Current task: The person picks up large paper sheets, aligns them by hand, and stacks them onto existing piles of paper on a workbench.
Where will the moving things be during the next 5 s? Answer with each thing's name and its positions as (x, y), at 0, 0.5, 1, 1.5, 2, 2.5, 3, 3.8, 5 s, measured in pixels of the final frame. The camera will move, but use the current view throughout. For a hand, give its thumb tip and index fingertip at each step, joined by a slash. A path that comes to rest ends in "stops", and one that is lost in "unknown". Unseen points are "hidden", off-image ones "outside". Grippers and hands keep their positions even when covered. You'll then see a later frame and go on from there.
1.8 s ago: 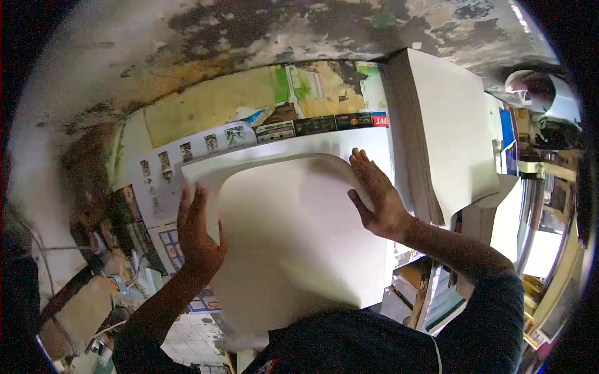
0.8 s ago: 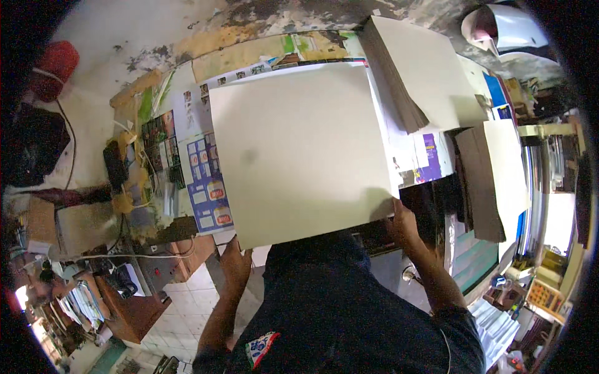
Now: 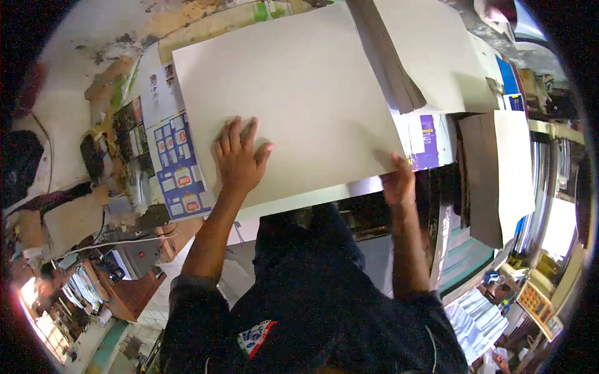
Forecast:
bundle of large paper sheets: (288, 108) (291, 108) (260, 94) (282, 107) (293, 108) (297, 112) (235, 120) (319, 150) (503, 173)
left hand: (271, 145)/(253, 119) (279, 151)/(266, 122) (278, 158)/(265, 128) (274, 144)/(259, 118) (238, 142)/(223, 123) (233, 141)/(210, 123) (128, 137)/(106, 155) (198, 231)/(184, 222) (491, 129)/(494, 96)
right hand: (396, 156)/(387, 147) (352, 157)/(369, 139) (275, 128)/(327, 96) (423, 126)/(394, 133) (416, 112)/(393, 122) (401, 138)/(388, 139) (349, 137)/(354, 119) (393, 132)/(398, 90) (512, 230)/(507, 237)

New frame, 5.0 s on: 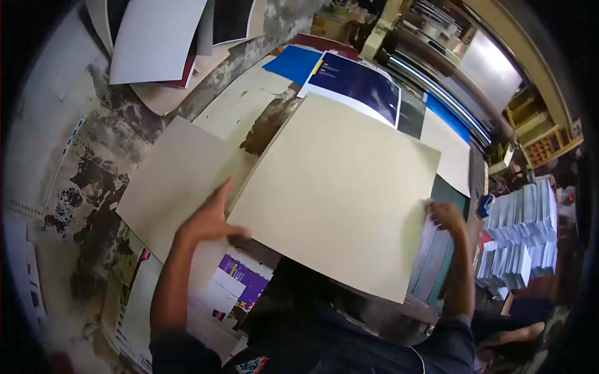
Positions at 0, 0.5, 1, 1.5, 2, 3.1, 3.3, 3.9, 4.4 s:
bundle of large paper sheets: (339, 194) (336, 188) (296, 183) stops
bundle of large paper sheets: (142, 313) (142, 313) (142, 313) (179, 335) (165, 341) (138, 330) (140, 328) (148, 343) (191, 335)
left hand: (249, 220)/(232, 173) (242, 208)/(235, 172) (216, 347)/(189, 333) (216, 373)/(206, 367) outside (190, 365)/(190, 372) (187, 361)/(187, 368) outside (134, 324)/(140, 332)
right hand: (430, 201)/(433, 212) (433, 162)/(428, 140) (348, 259)/(345, 241) (231, 356)/(219, 351) (199, 363)/(188, 358) (197, 356)/(200, 345) (189, 350)/(194, 339) (101, 367)/(106, 355) (142, 306)/(155, 290)

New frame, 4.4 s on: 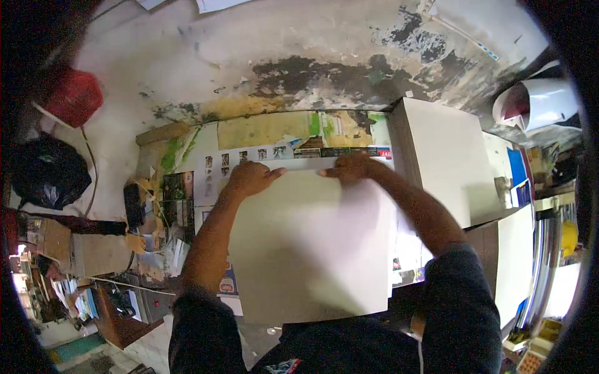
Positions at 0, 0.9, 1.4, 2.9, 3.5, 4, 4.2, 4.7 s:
bundle of large paper sheets: (311, 243) (310, 222) (305, 226) (328, 221) (316, 213) (306, 214) (322, 218) (325, 214)
left hand: (283, 174)/(262, 183) (254, 191)/(249, 176) (246, 192)/(242, 177) (322, 248)/(307, 227) (333, 253)/(319, 232) (329, 256)/(315, 235) (326, 249)/(311, 227) (274, 253)/(252, 247)
right hand: (322, 173)/(345, 177) (352, 189)/(351, 165) (362, 188)/(358, 165) (408, 260)/(401, 250) (335, 258)/(380, 233) (328, 242)/(367, 221) (385, 256)/(411, 236) (414, 213)/(407, 229)

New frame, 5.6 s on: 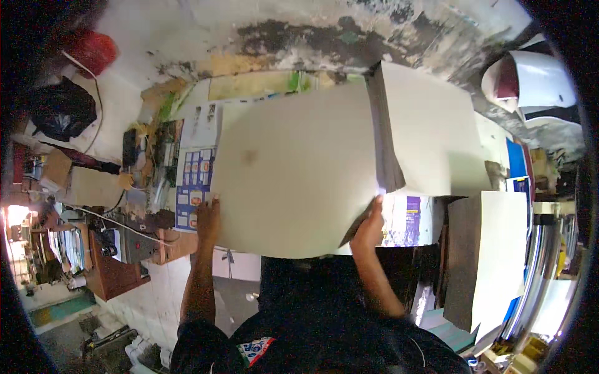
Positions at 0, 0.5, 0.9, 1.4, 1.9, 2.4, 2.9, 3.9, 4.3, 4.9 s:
bundle of large paper sheets: (298, 173) (223, 138) (233, 152) (234, 128) (420, 222) (509, 259) (499, 256) (505, 238) stops
bundle of large paper sheets: hidden (240, 126) (240, 126) (240, 126) (240, 126) (240, 126) (240, 126) (240, 126) (296, 161) (299, 150)
left hand: (218, 206)/(211, 195) (141, 139)/(115, 142) (132, 195)/(106, 184) (168, 166)/(164, 157) (361, 151)/(341, 145) (528, 199)/(516, 179) (461, 212)/(489, 186) (261, 250)/(259, 234) (250, 242)/(248, 229) (262, 131)/(243, 142)
right hand: (380, 196)/(364, 194) (317, 225)/(319, 222) (337, 140)/(349, 122) (309, 135)/(344, 112) (467, 278)/(456, 278) (507, 311)/(494, 316) (507, 307)/(525, 292) (334, 272)/(339, 258) (306, 247)/(304, 232) (295, 130)/(320, 140)

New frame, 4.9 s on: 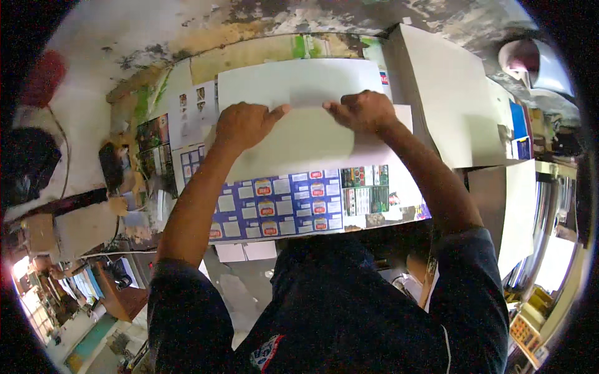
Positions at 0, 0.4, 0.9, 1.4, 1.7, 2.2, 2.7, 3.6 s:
bundle of large paper sheets: (304, 117) (307, 147) (306, 152) (306, 138) (312, 153) (308, 178) (306, 184) (309, 202)
left hand: (285, 112)/(259, 126) (295, 193)/(269, 196) (300, 197)/(274, 202) (292, 179)/(266, 187) (283, 159)/(220, 171) (273, 98)/(251, 111) (228, 114)/(227, 115) (246, 144)/(233, 111)
right hand: (329, 109)/(353, 116) (334, 185)/(357, 180) (335, 190)/(355, 186) (332, 171)/(353, 170) (391, 137)/(423, 126) (310, 89)/(317, 90) (373, 105)/(364, 101) (363, 117)/(357, 87)

